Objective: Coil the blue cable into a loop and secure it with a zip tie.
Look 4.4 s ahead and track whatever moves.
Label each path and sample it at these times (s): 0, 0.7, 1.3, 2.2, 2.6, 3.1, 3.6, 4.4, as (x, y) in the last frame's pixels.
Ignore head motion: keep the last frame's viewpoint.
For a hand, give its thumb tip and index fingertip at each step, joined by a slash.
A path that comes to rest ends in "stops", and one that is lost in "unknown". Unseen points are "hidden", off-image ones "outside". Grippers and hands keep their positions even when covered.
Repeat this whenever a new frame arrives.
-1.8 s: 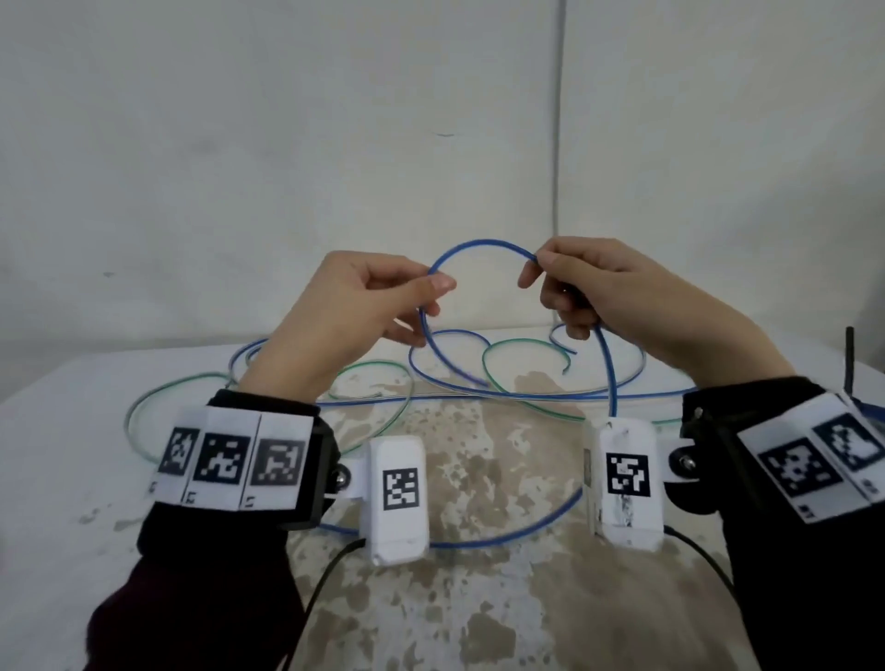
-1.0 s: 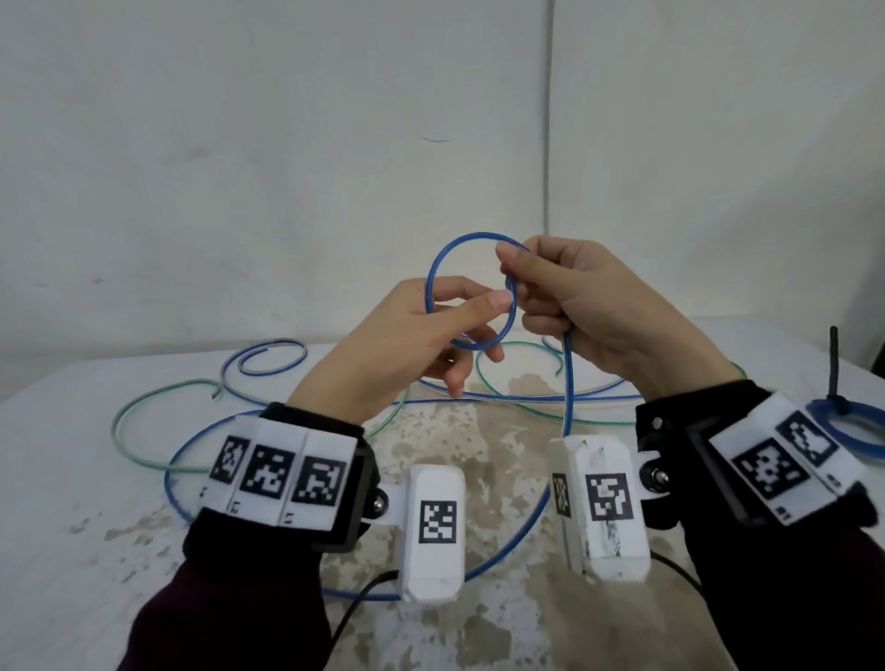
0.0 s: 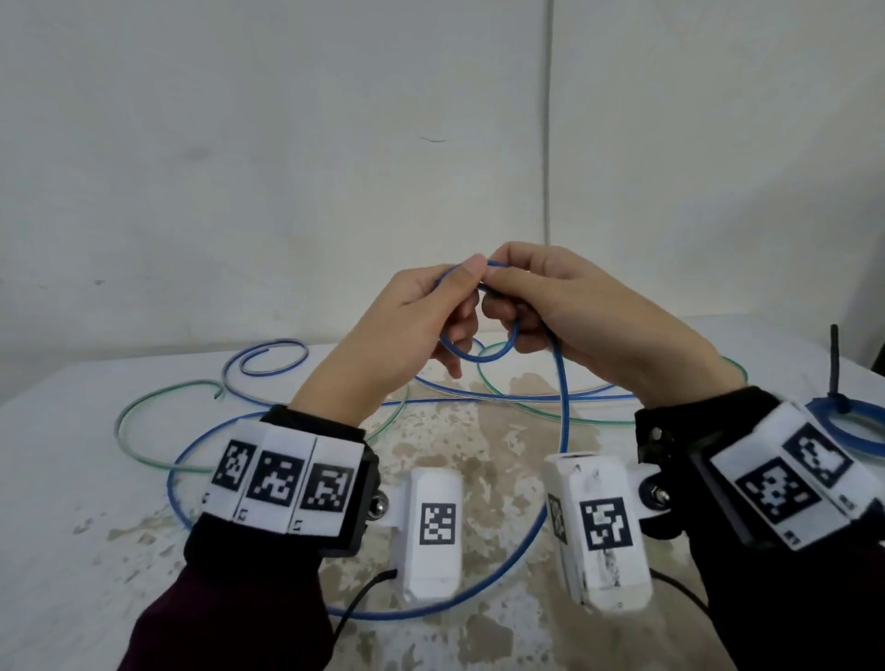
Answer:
blue cable: (491, 315) (486, 295) (496, 334) (471, 298) (467, 308) (467, 319) (466, 311) (463, 302)
left hand: (480, 259)/(472, 320) (437, 237)/(446, 288) (477, 285)/(484, 326) (448, 251)/(450, 290) (450, 249)/(443, 294) (449, 258)/(455, 304) (447, 255)/(440, 294) (441, 242)/(434, 289)
right hand: (476, 268)/(479, 289) (488, 260)/(469, 299) (486, 264)/(490, 313) (491, 246)/(481, 292) (480, 250)/(469, 298) (467, 257)/(467, 301) (477, 250)/(469, 294) (478, 245)/(458, 287)

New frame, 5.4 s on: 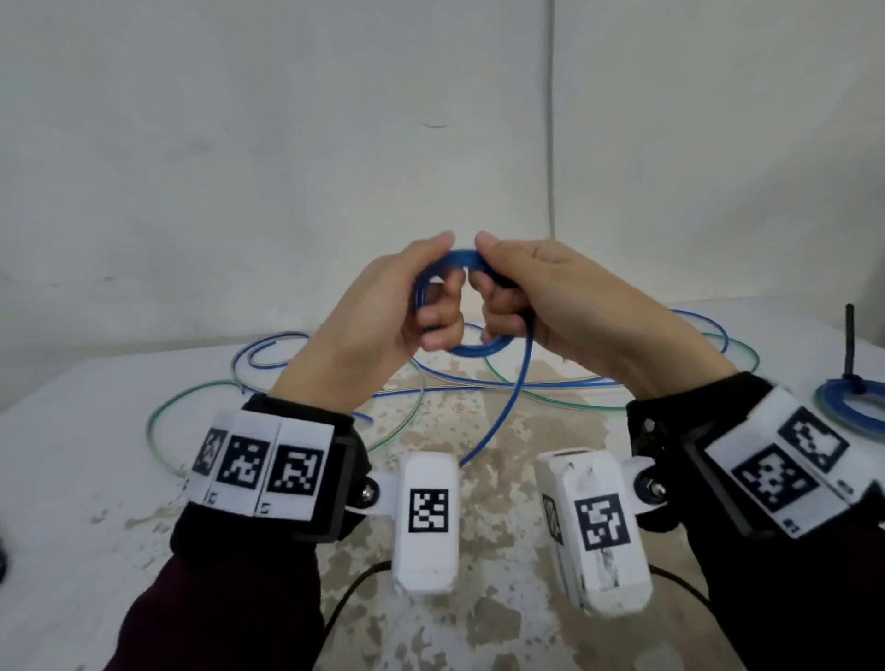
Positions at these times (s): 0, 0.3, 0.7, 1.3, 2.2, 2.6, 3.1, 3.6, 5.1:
blue cable: (467, 302) (460, 283) (476, 306) (502, 304) (464, 299) (468, 287) (460, 273) (454, 280) (477, 326)
left hand: (446, 237)/(446, 289) (434, 219)/(424, 275) (460, 228)/(439, 293) (475, 225)/(460, 291) (445, 239)/(446, 289) (453, 236)/(454, 281) (429, 217)/(442, 266) (426, 217)/(431, 277) (469, 246)/(464, 304)
right hand: (474, 233)/(479, 285) (480, 227)/(473, 273) (479, 221)/(491, 280) (492, 218)/(508, 275) (480, 232)/(470, 286) (490, 226)/(477, 272) (493, 217)/(471, 266) (492, 227)/(469, 268) (471, 238)/(480, 291)

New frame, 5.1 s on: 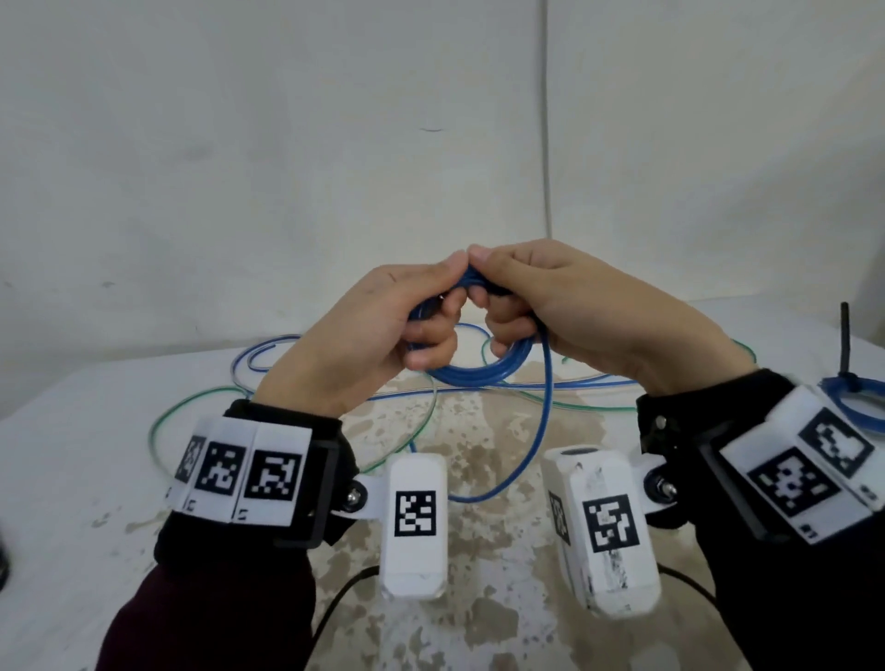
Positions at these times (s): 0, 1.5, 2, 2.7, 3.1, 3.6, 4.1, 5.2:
blue cable: (472, 328) (452, 272) (508, 270) (513, 263) (502, 281) (487, 333) (481, 298) (488, 312)
left hand: (462, 250)/(458, 307) (423, 230)/(431, 261) (480, 287)/(488, 278) (495, 309)/(499, 288) (489, 294)/(490, 284) (482, 290)/(463, 312) (459, 266)/(439, 301) (482, 269)/(459, 291)
right hand: (465, 241)/(474, 294) (495, 217)/(463, 259) (530, 192)/(511, 245) (543, 189)/(520, 238) (517, 208)/(505, 260) (477, 249)/(481, 269) (496, 232)/(481, 275) (492, 237)/(491, 273)

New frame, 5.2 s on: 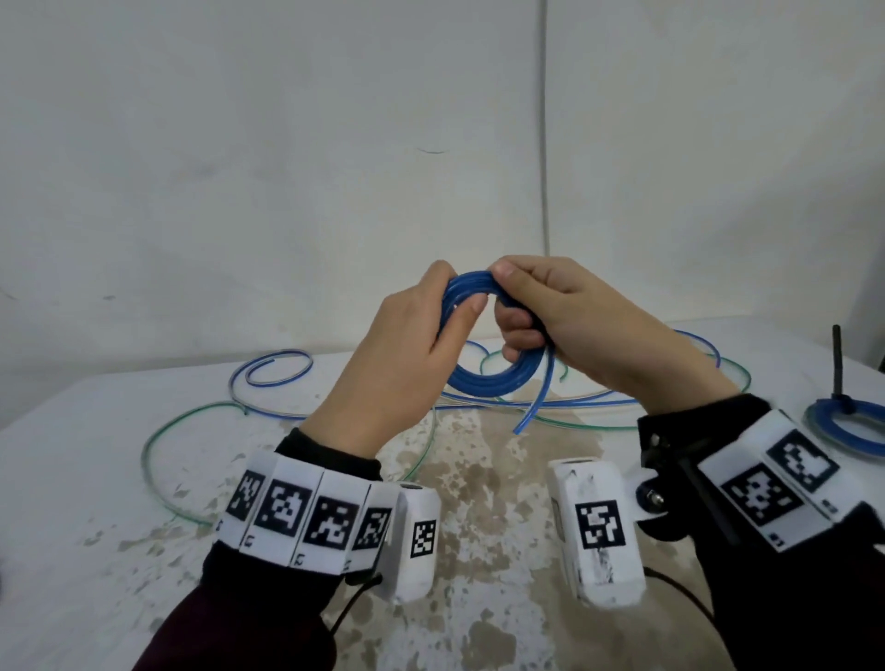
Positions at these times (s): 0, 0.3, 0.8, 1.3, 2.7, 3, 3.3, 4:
blue cable: (488, 333) (436, 294) (486, 315) (478, 353) (244, 479) (86, 547) (47, 576) (63, 613)
left hand: (482, 292)/(460, 312) (415, 253)/(408, 293) (455, 285)/(458, 313) (481, 307)/(483, 296) (78, 528)/(72, 516) outside outside outside
right hand: (492, 261)/(491, 297) (486, 258)/(445, 294) (503, 254)/(488, 299) (474, 277)/(483, 308) (258, 407)/(250, 467) (106, 463)/(100, 527) (66, 493)/(50, 557) (81, 524)/(63, 591)

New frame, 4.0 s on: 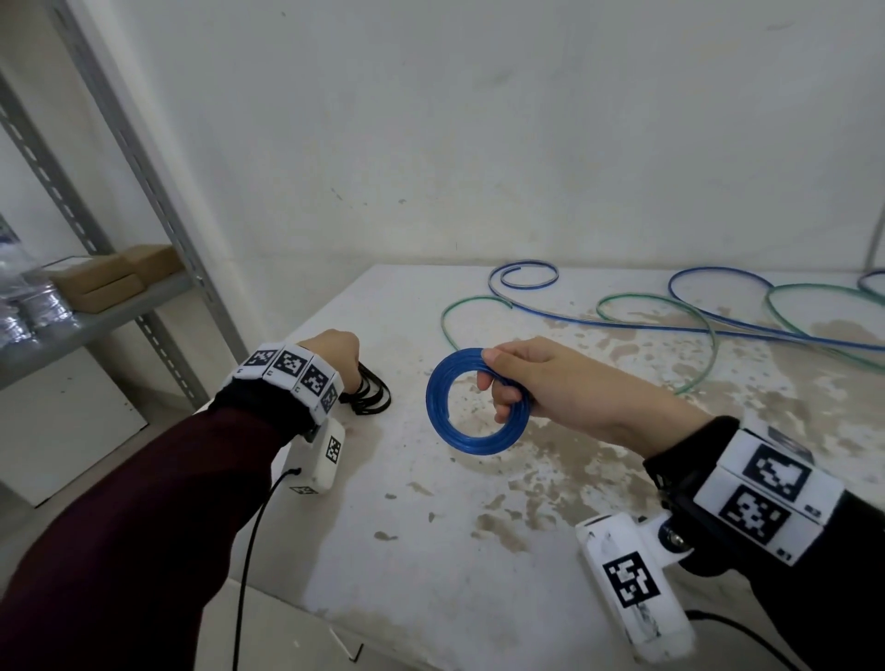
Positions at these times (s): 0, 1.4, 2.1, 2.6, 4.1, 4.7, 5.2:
blue cable: (478, 401) (857, 228) (823, 240) (831, 229) (819, 245) outside (860, 267)
black zip tie: hidden (826, 230) (841, 174) (877, 150) (881, 187) outside outside
left hand: (343, 380)/(341, 380) (746, 193)/(785, 198) (757, 184)/(750, 206) (735, 177)/(749, 197) (768, 188)/(782, 207) (851, 221)/(840, 270) (793, 196)/(805, 219)
right hand: (485, 348)/(479, 387) (808, 191)/(807, 244) (782, 201)/(777, 150) (794, 162)/(794, 201) (787, 170)/(781, 212) outside (839, 165)/(878, 169)

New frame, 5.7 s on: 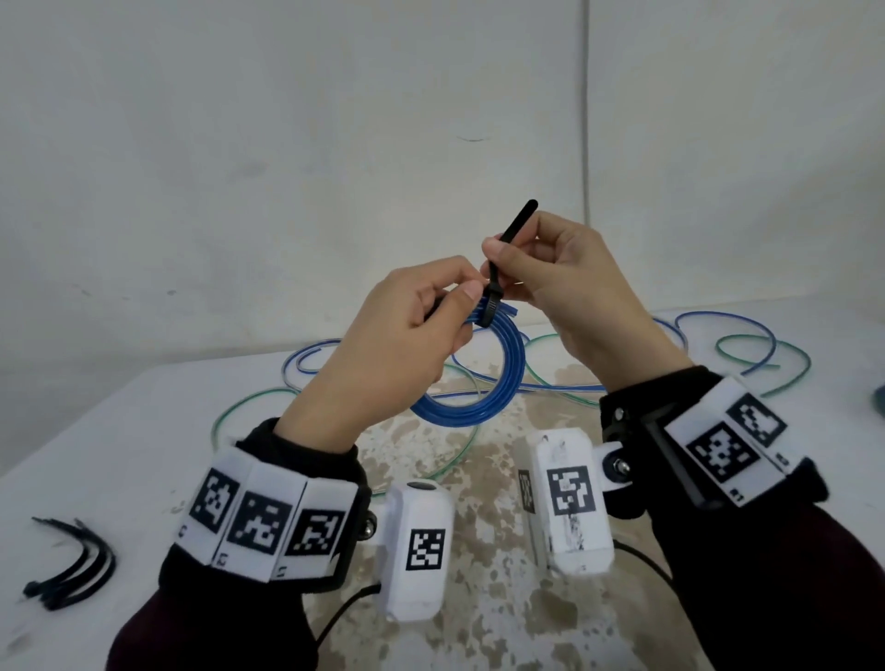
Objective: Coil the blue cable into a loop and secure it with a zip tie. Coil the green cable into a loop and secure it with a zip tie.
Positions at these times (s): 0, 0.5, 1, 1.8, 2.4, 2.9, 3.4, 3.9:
blue cable: (467, 365) (451, 357) (459, 352) outside outside outside stops
black zip tie: (496, 266) (478, 262) (485, 234) outside outside outside outside hidden
left hand: (471, 281)/(479, 313) (484, 275)/(495, 306) (472, 268)/(480, 312) (705, 345)/(732, 350) (646, 389)/(662, 398) (653, 397)/(673, 405) (475, 371)/(482, 387) (423, 394)/(414, 395)
right hand: (484, 247)/(493, 256) (473, 252)/(474, 266) (460, 254)/(480, 264) (854, 329)/(843, 335) outside (805, 348)/(815, 357) (507, 411)/(483, 402) (478, 401)/(484, 413)

